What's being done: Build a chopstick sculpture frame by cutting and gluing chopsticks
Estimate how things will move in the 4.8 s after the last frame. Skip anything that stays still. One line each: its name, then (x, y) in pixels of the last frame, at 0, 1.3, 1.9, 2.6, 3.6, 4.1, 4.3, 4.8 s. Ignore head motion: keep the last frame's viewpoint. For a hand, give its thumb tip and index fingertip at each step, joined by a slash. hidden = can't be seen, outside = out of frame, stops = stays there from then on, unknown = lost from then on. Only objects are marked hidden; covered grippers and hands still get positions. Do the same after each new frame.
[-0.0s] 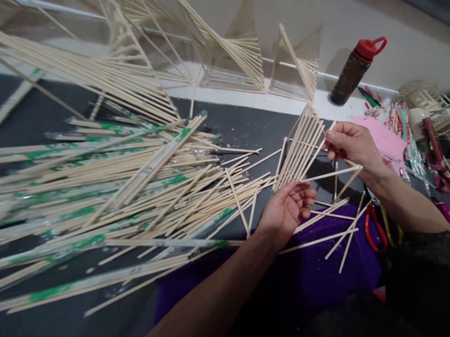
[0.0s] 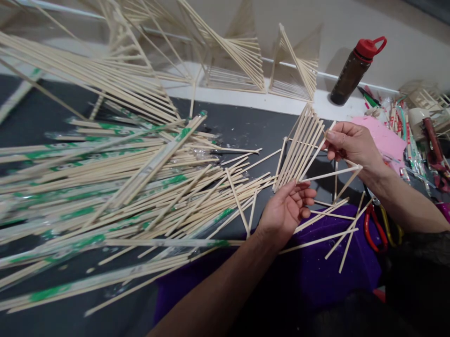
left hand: (295, 179)/(308, 186) (300, 180)/(306, 186) (302, 180)/(304, 186) (305, 181)/(305, 187) (307, 182)/(305, 187) (305, 180)/(308, 189) (305, 180)/(309, 188) (295, 180)/(309, 188)
right hand: (322, 131)/(328, 141) (320, 137)/(324, 145) (314, 139)/(322, 146) (313, 140)/(320, 146) (319, 137)/(328, 150) (325, 129)/(319, 137) (325, 128)/(320, 139) (327, 129)/(324, 138)

